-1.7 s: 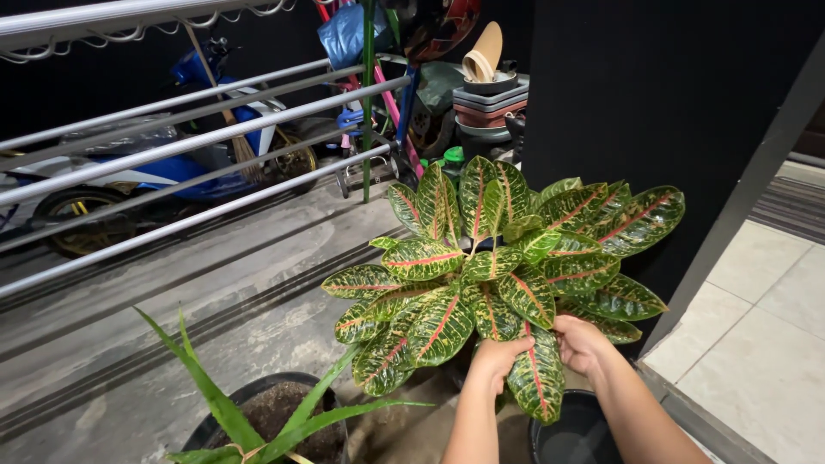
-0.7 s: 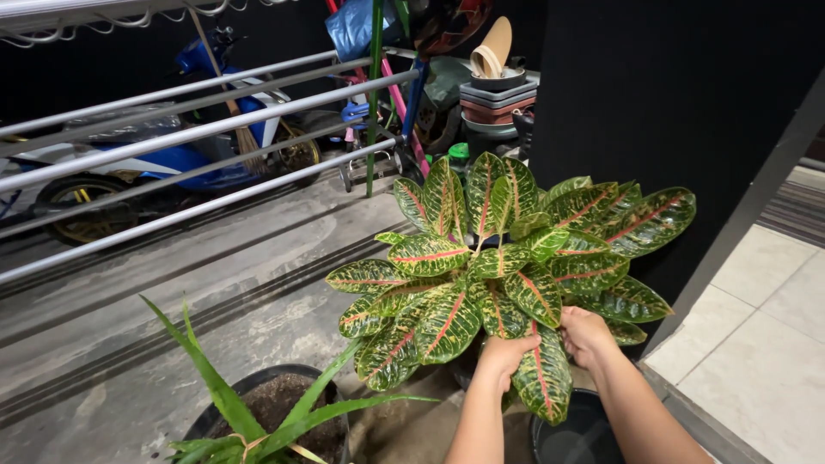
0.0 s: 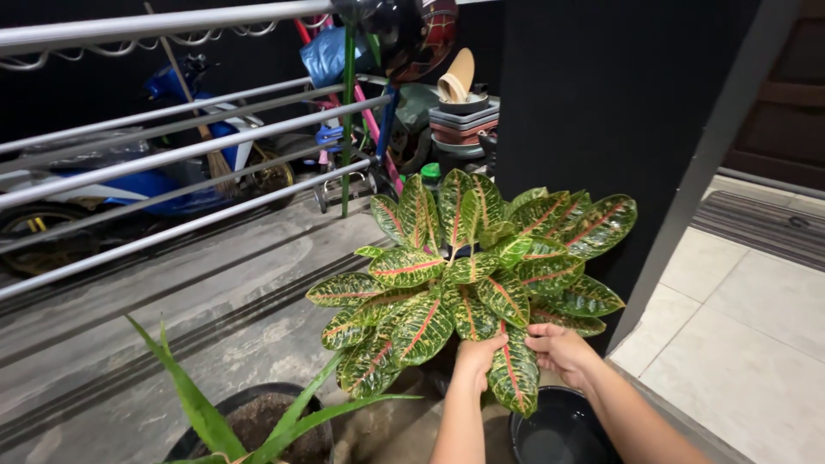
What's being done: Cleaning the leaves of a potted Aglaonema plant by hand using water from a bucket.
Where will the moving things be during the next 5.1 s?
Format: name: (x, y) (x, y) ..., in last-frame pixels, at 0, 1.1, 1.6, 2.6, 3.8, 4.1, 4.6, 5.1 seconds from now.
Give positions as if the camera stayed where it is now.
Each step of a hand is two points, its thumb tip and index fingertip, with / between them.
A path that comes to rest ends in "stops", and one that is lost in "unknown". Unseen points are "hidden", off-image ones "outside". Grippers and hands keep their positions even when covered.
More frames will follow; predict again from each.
green leaf with red midrib: (513, 370) (515, 357) (514, 351) (524, 343) (523, 345) (516, 345) (518, 349) (524, 346)
left hand: (507, 335)/(504, 328) (514, 349)/(517, 344) (515, 348)/(520, 346) (514, 338)/(527, 344) (517, 341)/(523, 345) (508, 337)/(512, 341) (515, 346)/(519, 350) (525, 345)/(530, 353)
right hand: (528, 336)/(527, 330) (541, 366)/(546, 376) (547, 374)/(542, 385) (537, 374)/(538, 385) (540, 380)/(545, 391) (553, 368)/(544, 378) (540, 371)/(544, 384) (545, 354)/(538, 373)

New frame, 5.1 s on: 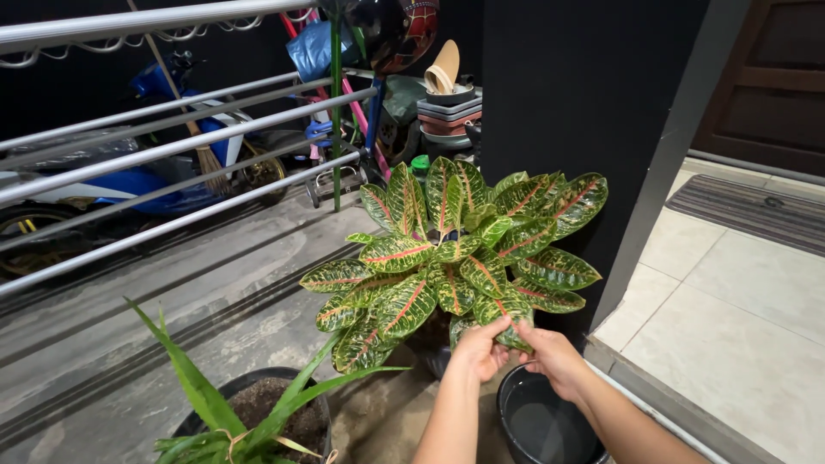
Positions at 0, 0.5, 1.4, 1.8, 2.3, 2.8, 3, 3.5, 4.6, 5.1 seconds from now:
green leaf with red midrib: (504, 317) (500, 314) (503, 316) (501, 316) (506, 319) (512, 326) (510, 325) (510, 329) (520, 326) (523, 339)
left hand: (506, 316)/(510, 323) (493, 310)/(499, 314) (500, 330)/(501, 334) (500, 329)/(497, 333) (472, 313)/(475, 329) (484, 319)/(481, 328) (470, 313)/(473, 321) (487, 309)/(492, 309) (477, 291)/(485, 293) (504, 312)/(510, 313)
right hand: (523, 322)/(517, 341) (509, 339)/(508, 348) (534, 329)/(518, 328) (523, 326)/(519, 333) (526, 326)/(524, 332) (517, 339)/(517, 343) (518, 337)/(520, 342) (514, 341)/(515, 345) (534, 323)/(528, 339) (533, 318)/(524, 327)

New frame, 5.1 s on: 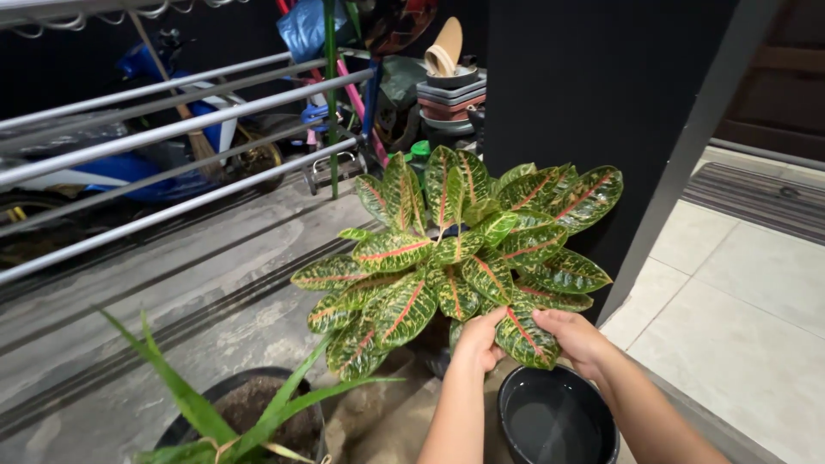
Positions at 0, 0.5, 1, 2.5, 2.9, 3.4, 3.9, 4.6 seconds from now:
green leaf with red midrib: (525, 334) (527, 335) (524, 318) (528, 314) (529, 313) (524, 309) stops
left hand: (505, 306)/(512, 306) (517, 318)/(516, 312) (519, 313)/(526, 310) (527, 314)/(532, 306) (529, 315)/(531, 304) stops
right hand: (535, 313)/(526, 322) (523, 327)/(521, 318) (543, 309)/(535, 318) (558, 298)/(545, 310) (557, 299)/(544, 307) (549, 302)/(539, 310) (555, 300)/(538, 311) (540, 314)/(540, 324)

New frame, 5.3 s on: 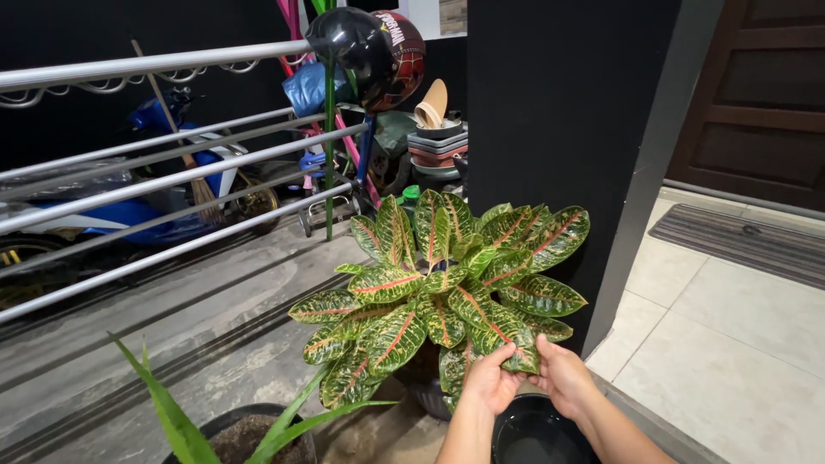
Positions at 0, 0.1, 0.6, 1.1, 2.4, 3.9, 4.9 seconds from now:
green leaf with red midrib: (505, 339) (504, 337) (503, 339) (502, 344) (503, 322) (489, 332) (501, 335)
left hand: (511, 344)/(511, 334) (510, 344)/(508, 333) (479, 335)/(481, 340) (476, 336)/(483, 338) (458, 318)/(506, 321) (479, 330)/(503, 332) (498, 333)/(510, 323)
right hand: (538, 335)/(523, 345) (534, 337)/(524, 350) (526, 350)/(530, 362) (521, 353)/(529, 365) (496, 391)/(491, 342) (501, 371)/(498, 352) (519, 341)/(527, 310)

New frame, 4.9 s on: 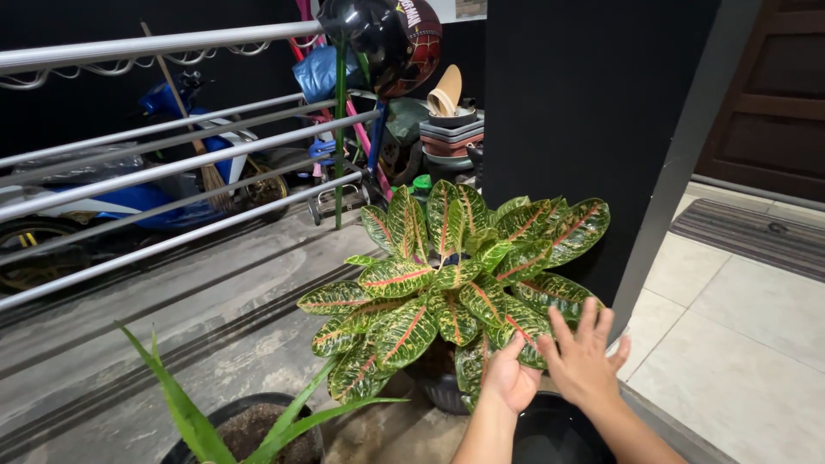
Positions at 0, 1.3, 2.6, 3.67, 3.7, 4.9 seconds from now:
green leaf with red midrib: (521, 333) (519, 332) (509, 319) (501, 335) stops
left hand: (517, 331)/(531, 321) (504, 325)/(520, 320) (479, 314)/(512, 317) (444, 308)/(504, 306) (445, 308)/(506, 308) (442, 311)/(494, 301)
right hand: (541, 340)/(549, 308) (526, 352)/(544, 308) (497, 409)/(497, 336) (532, 456)/(490, 369) (535, 461)/(491, 374) (505, 457)/(476, 368)

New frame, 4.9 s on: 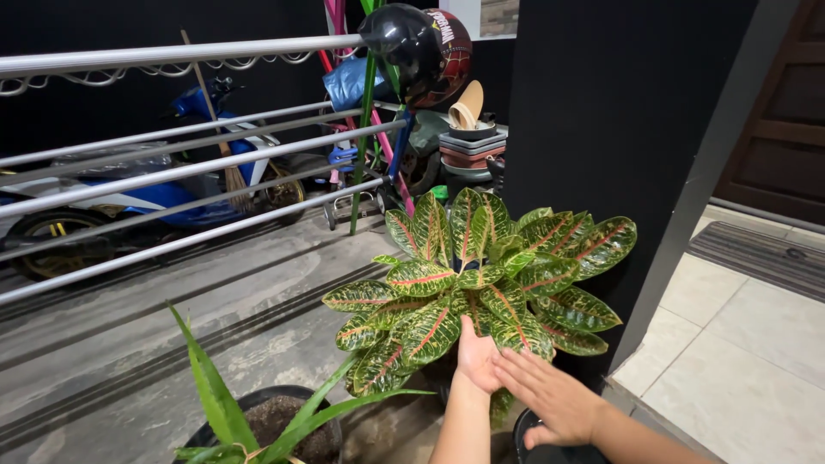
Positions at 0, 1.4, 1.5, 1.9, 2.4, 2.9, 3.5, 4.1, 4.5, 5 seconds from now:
left hand: (463, 310)/(515, 303) (464, 319)/(514, 309) (465, 317)/(517, 306) (476, 353)/(497, 359) (401, 324)/(419, 306) (401, 324)/(435, 304) (393, 335)/(418, 311) (392, 316)/(428, 289) (401, 324)/(420, 306) (399, 327)/(440, 299)
right hand: (524, 451)/(497, 364) (514, 462)/(481, 389) outside/(481, 405) (479, 385)/(465, 314) (404, 298)/(399, 260) (415, 323)/(418, 288) (399, 373)/(375, 335) (421, 323)/(410, 297) (409, 371)/(397, 320) (425, 292)/(418, 278)

